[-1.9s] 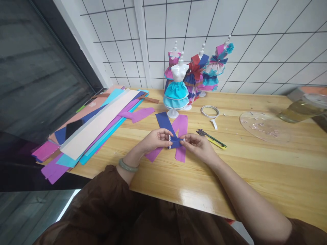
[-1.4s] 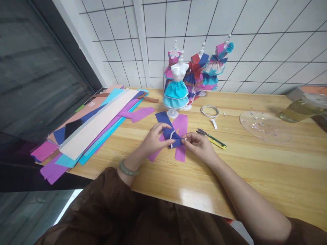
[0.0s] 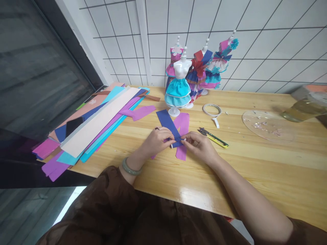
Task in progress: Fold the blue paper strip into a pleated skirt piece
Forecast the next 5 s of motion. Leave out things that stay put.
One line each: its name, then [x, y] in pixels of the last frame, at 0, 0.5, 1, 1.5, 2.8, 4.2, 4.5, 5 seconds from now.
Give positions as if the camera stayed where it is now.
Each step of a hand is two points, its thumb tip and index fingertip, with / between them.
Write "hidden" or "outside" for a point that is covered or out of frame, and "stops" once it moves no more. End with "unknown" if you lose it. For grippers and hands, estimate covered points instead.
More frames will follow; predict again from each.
dark blue paper strip with white edging: [174, 133] [175, 136] [178, 140] [175, 136] [175, 136] [173, 129] stops
left hand: [176, 141]/[175, 142] [173, 141]/[177, 137] [173, 142]/[179, 133] [175, 143]/[179, 135] [170, 141]/[178, 133] [176, 142]/[179, 142] stops
right hand: [183, 142]/[180, 140] [182, 143]/[180, 142] [178, 148]/[176, 136] [182, 143]/[181, 144] [184, 143]/[181, 141] [183, 138]/[182, 138] [183, 139]/[182, 137] [185, 141]/[181, 135]

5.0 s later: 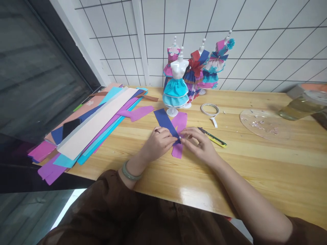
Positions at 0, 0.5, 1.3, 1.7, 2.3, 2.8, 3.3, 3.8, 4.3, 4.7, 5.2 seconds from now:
dark blue paper strip with white edging: [171, 129] [171, 130] [175, 136] [176, 138] [174, 137] [176, 139] stops
left hand: [174, 141]/[178, 141] [175, 142]/[177, 142] [175, 142]/[178, 137] [172, 141]/[176, 136] [174, 143]/[176, 129] [174, 145]/[176, 137] [174, 145]/[174, 131] [174, 144]/[176, 136] stops
right hand: [183, 141]/[179, 135] [180, 145]/[178, 141] [182, 141]/[183, 140] [182, 145]/[180, 134] [183, 144]/[180, 144] [184, 143]/[183, 144] [184, 143]/[182, 143] [184, 143]/[182, 142] [184, 143]/[181, 141] [184, 145]/[181, 141] [185, 143]/[183, 139]

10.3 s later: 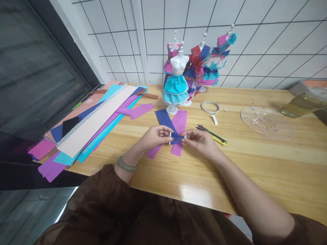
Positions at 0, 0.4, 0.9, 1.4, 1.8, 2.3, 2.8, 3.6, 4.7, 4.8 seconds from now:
left hand: [174, 140]/[173, 133] [173, 138]/[174, 133] [174, 137]/[174, 133] [171, 133]/[172, 126] [179, 146]/[182, 136] [175, 142]/[177, 141] [176, 142]/[178, 136] [173, 138]/[174, 130] [175, 145]/[177, 126] [175, 144]/[177, 131]

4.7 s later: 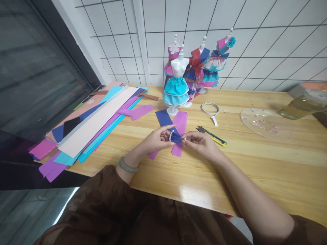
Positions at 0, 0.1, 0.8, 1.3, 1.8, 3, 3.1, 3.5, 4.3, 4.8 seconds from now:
left hand: [176, 146]/[177, 127] [175, 145]/[177, 132] [173, 139]/[173, 134] [172, 138]/[173, 133] [172, 138]/[174, 133] [170, 136]/[174, 132] [171, 136]/[175, 132] [170, 135]/[175, 131] [170, 132]/[171, 121] [174, 137]/[171, 120]
right hand: [183, 142]/[181, 140] [183, 143]/[181, 141] [184, 143]/[181, 139] [184, 142]/[181, 136] stops

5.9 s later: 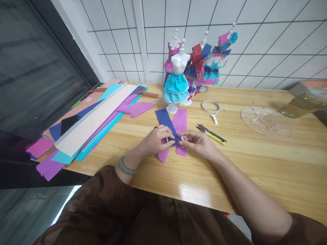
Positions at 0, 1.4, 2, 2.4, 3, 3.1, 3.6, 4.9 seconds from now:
dark blue paper strip with white edging: [174, 135] [174, 133] [174, 131] [171, 124] [176, 126] stops
left hand: [175, 142]/[177, 141] [177, 145]/[179, 142] [173, 135]/[172, 130] [169, 129]/[168, 123] [175, 132]/[175, 129] [174, 130]/[174, 129] [176, 131]/[174, 129] [175, 134]/[175, 131]
right hand: [181, 145]/[178, 137] [181, 143]/[176, 133] [184, 138]/[183, 131] [179, 142]/[183, 120] [184, 136]/[182, 125] [183, 137]/[181, 127] [182, 136]/[181, 128] [184, 136]/[180, 131]

